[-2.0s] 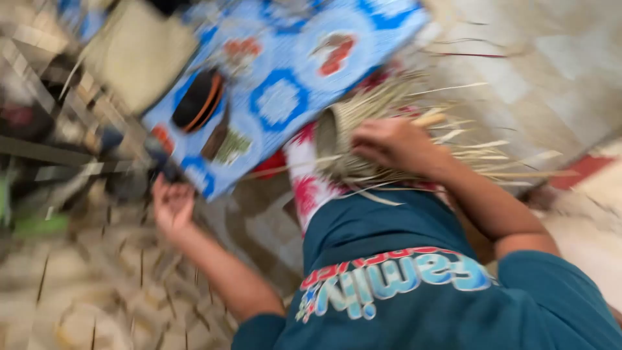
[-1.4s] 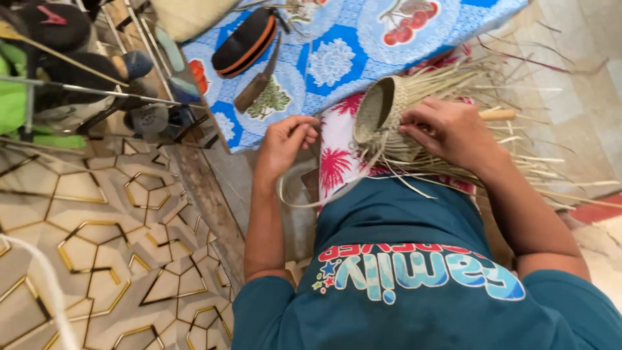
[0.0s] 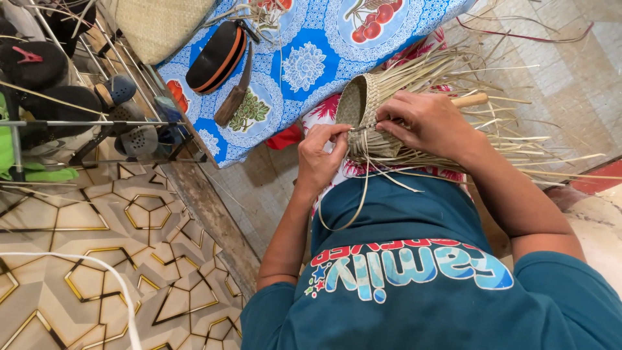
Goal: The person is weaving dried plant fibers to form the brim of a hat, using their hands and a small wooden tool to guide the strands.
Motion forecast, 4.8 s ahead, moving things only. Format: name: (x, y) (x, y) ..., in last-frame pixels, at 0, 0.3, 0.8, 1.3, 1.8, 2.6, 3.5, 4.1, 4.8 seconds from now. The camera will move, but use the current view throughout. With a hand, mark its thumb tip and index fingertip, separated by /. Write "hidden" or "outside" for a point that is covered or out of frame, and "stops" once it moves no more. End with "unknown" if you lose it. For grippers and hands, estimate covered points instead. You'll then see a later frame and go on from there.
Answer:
partly woven straw hat with loose fibers: (377, 109) (378, 108) (379, 109) (378, 109) (378, 108) (382, 113) stops
wooden-handled metal weaving tool: (457, 102) (458, 102) (459, 103) (459, 102) (459, 101) (496, 90) (564, 124) (535, 101) outside
left hand: (345, 133)/(350, 127) (347, 134)/(352, 127) (345, 134)/(349, 126) (348, 135)/(354, 128) (362, 132)/(357, 135) (360, 133)/(364, 134) (358, 133)/(363, 136) (363, 133)/(369, 134) (350, 121)/(363, 124)
right hand: (382, 125)/(385, 121) (383, 125)/(385, 121) (382, 125)/(386, 120) (382, 126)/(386, 121) (383, 126)/(386, 124) (427, 112)/(396, 119) (454, 107)/(449, 85) (448, 88)/(449, 88) (537, 27)/(551, 23)

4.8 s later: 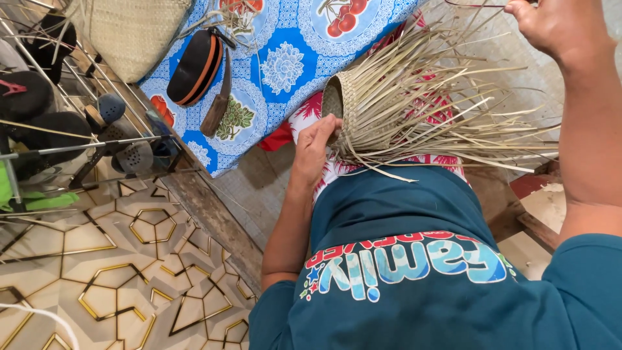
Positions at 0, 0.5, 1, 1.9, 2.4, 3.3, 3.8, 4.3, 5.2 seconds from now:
partly woven straw hat with loose fibers: (367, 110) (366, 107) (366, 108) (366, 108) (367, 109) (367, 109) (363, 107) (363, 104) (370, 97)
wooden-handled metal weaving tool: (612, 44) (613, 41) (567, 61) (475, 100) (472, 91) (452, 89) (439, 87) stops
left hand: (331, 122)/(346, 123) (349, 132)/(351, 132) (344, 130)/(351, 120) (346, 128)/(353, 127) (345, 129)/(353, 126) (342, 130)/(349, 131) (340, 128)/(343, 115) (350, 137)/(339, 112) (358, 136)/(354, 124)

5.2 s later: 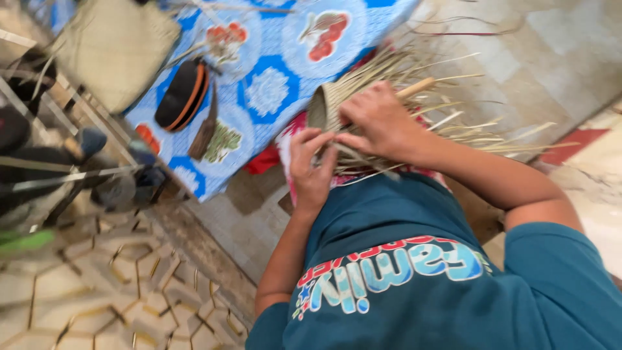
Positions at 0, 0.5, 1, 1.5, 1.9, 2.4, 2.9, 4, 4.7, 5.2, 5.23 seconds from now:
partly woven straw hat with loose fibers: (346, 109) (347, 107) (351, 101) (335, 119) (337, 118) (341, 117) (341, 118) (345, 113) (343, 122) stops
wooden-handled metal weaving tool: (405, 92) (402, 88) (407, 87) (397, 100) (399, 96) (398, 98) (395, 98) (400, 104) (412, 102) (420, 93) (418, 96)
left hand: (338, 146)/(333, 134) (315, 165)/(310, 160) (291, 155)/(290, 154) (313, 152)/(312, 143) (316, 145)/(317, 137) (317, 149)/(321, 141) (317, 150)/(319, 143) (324, 151)/(319, 147) (327, 155)/(326, 144) (323, 149)/(326, 146) (322, 149)/(327, 145)
right hand: (338, 140)/(349, 121) (330, 139)/(346, 117) (330, 151)/(351, 117) (343, 132)/(343, 125) (348, 131)/(347, 125) (345, 135)/(350, 130) (340, 135)/(346, 130) (338, 140)/(344, 135) (347, 140)/(346, 138) (366, 128)/(344, 135) (367, 128)/(345, 135)

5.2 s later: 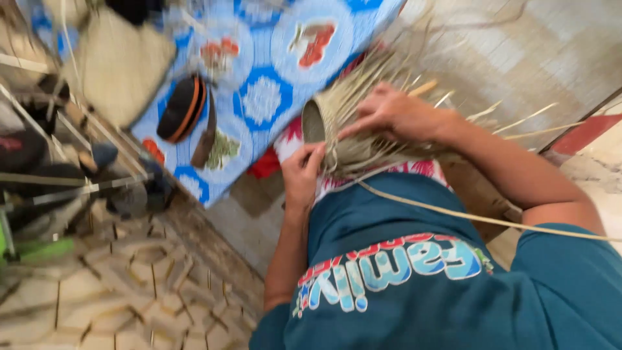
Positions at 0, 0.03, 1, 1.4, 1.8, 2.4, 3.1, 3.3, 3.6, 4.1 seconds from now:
partly woven straw hat with loose fibers: (342, 119) (341, 122) (345, 125) stops
wooden-handled metal weaving tool: (415, 92) (414, 95) (417, 99) (434, 76) (422, 91) (372, 119) (395, 93) (397, 93) (392, 94) (476, 102)
left hand: (324, 153)/(327, 149) (323, 152)/(327, 148) (336, 149)/(339, 151) (333, 154)/(336, 155) (330, 154)/(334, 154) (331, 149)/(338, 158) (336, 151)/(338, 155) (334, 151)/(337, 155) (328, 149)/(338, 151) (315, 140)/(331, 145)
right hand: (365, 130)/(342, 138) (366, 130)/(344, 137) (369, 127)/(341, 139) (391, 123)/(368, 126) (387, 123)/(406, 109) (362, 125)/(371, 123) (382, 99)/(391, 98) (383, 100)/(394, 99) (382, 100)/(391, 99) (382, 100)/(391, 69)

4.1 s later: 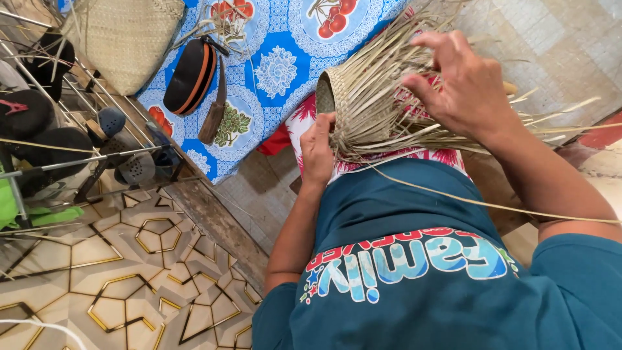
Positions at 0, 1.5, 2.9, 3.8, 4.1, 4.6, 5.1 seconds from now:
partly woven straw hat with loose fibers: (362, 107) (356, 103) (355, 94) (352, 101) stops
wooden-handled metal weaving tool: (506, 87) (437, 67) (424, 84) stops
left hand: (325, 120)/(342, 126) (334, 128)/(339, 138) (342, 137)/(347, 131) (182, 100)/(191, 98) (321, 132)/(310, 126) (247, 76)/(255, 82) (101, 18)/(108, 19)
right hand: (401, 80)/(414, 45) (369, 115)/(367, 118) (355, 122)/(363, 116) stops

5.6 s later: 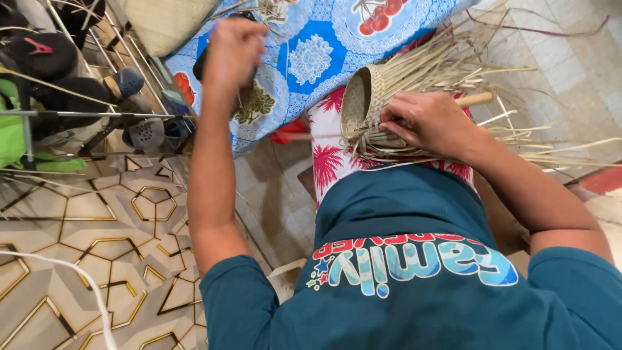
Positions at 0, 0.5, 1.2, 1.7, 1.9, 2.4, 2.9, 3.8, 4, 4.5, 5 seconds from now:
partly woven straw hat with loose fibers: (383, 102) (388, 103) (388, 102) (386, 103) (386, 103) (388, 102) (388, 102) (390, 103) (387, 104) (392, 112) (391, 108)
wooden-handled metal weaving tool: (462, 101) (464, 101) (465, 101) (463, 101) (463, 101) (465, 100) (467, 97) (498, 89) (503, 88) (458, 104) (430, 94)
left hand: (259, 42)/(270, 31) (352, 130)/(357, 125) (358, 130)/(358, 125) (359, 134)/(358, 128) (360, 135)/(359, 129) (361, 134)/(362, 127) (370, 138)/(371, 132) (363, 130)/(366, 127) (369, 130)/(370, 132) (366, 122)/(370, 131) (374, 128)/(371, 132)
right hand: (387, 125)/(393, 122) (389, 125)/(396, 121) (390, 125)/(397, 121) (389, 127)/(396, 122) (390, 127)/(396, 121) (391, 125)/(397, 121) (393, 124)/(397, 121) (429, 113)/(393, 118) (428, 121)/(404, 112) (425, 119)/(432, 104) (418, 112)/(415, 109)

